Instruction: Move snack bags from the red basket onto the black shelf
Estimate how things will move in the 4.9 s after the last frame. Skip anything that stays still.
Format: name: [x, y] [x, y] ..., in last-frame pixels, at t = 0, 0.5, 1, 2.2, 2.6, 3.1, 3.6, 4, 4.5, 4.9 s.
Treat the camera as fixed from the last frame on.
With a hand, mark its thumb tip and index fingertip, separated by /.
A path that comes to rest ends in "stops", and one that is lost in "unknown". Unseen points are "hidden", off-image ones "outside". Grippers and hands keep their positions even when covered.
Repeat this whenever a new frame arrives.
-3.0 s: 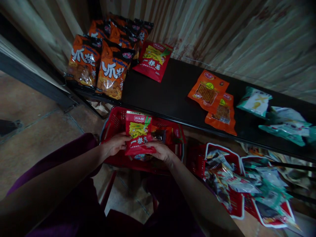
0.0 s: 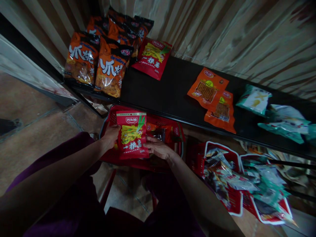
red snack bag with yellow sticks pictured: [132, 135] [132, 140] [131, 143] [170, 61] [159, 47] [160, 52] [157, 51] [157, 49] [157, 51] [157, 52]
left hand: [121, 127]/[123, 127] [122, 128]/[124, 129] [123, 129]/[123, 131] [151, 76]/[150, 48] [156, 64]/[151, 49] [157, 69]/[153, 57] [155, 72]/[151, 58] [153, 71]/[151, 59] [151, 72]/[149, 59] [146, 70]/[148, 58]
right hand: [144, 146]/[140, 139] [143, 142]/[142, 139] [141, 145]/[139, 143] [175, 73]/[176, 72] [168, 55]/[169, 54] [167, 57]/[170, 55] [171, 44]/[169, 53] [179, 38]/[170, 48] [175, 41]/[171, 49] [171, 48]/[170, 49]

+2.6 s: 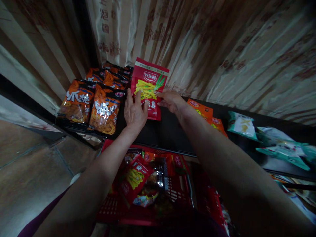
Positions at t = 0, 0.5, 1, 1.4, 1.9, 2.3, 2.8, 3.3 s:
left hand: [147, 102]/[141, 91] [148, 105]/[143, 95] [146, 107]/[142, 96] [145, 107]/[142, 97] [143, 107]/[140, 96] [138, 106]/[139, 96] [146, 109]/[141, 96] [146, 109]/[141, 97]
right hand: [156, 93]/[157, 93] [155, 94]/[157, 93] [157, 84]/[156, 90] [163, 81]/[157, 87] [160, 82]/[157, 87] [157, 87]/[157, 88] [138, 85]/[141, 80] [136, 86]/[139, 80]

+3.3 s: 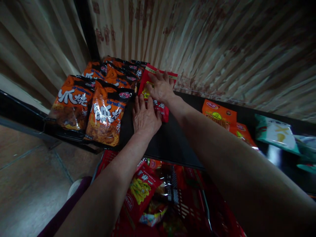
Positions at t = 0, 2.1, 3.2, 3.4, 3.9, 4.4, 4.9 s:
red snack bag with yellow sticks pictured: [140, 192] [142, 207] [143, 206] [146, 199] [151, 208] [146, 188] [141, 185]
left hand: [157, 112]/[150, 98] [132, 213]/[137, 195] [129, 183]/[126, 175] [130, 191]/[130, 185] [148, 206]/[145, 212] [136, 197]/[135, 194] [138, 224]/[140, 204]
right hand: [144, 84]/[147, 78] [150, 186]/[148, 186] [154, 212]/[158, 205] [158, 207]/[158, 202] [167, 203]/[157, 194] [175, 176]/[174, 165] [164, 187]/[164, 180]

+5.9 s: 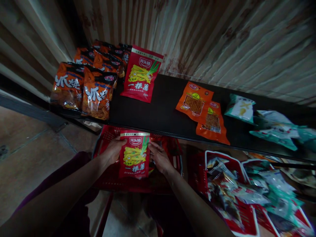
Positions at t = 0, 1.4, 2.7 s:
red snack bag with yellow sticks pictured: [134, 154] [135, 153] [129, 160]
right hand: [148, 144]/[147, 143] [148, 141]/[149, 142] [143, 174]/[140, 166]

